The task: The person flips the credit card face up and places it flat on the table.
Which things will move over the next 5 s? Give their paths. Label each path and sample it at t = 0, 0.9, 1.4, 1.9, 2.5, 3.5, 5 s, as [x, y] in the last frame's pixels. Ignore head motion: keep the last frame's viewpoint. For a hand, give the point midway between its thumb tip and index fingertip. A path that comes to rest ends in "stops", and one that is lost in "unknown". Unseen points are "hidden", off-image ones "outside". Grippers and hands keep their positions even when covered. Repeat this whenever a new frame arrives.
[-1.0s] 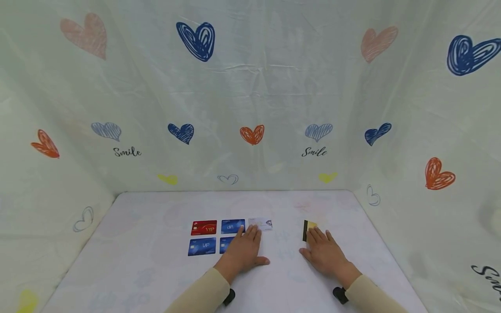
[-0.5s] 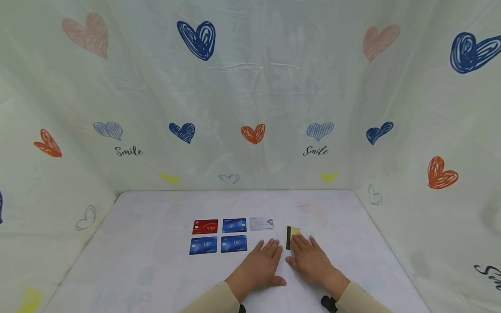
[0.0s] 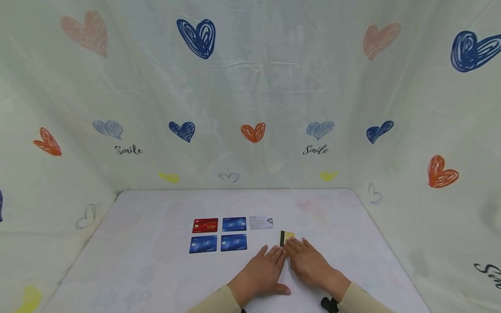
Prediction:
gold card with black stripe: [287, 242] [252, 264] [249, 266] [249, 266] [248, 265] [246, 256] [266, 253]
left hand: [287, 276] [246, 284] [239, 273] [239, 275] [238, 271] [245, 260] [254, 257]
right hand: [286, 257] [255, 277] [253, 268] [254, 269] [253, 268] [245, 261] [269, 255]

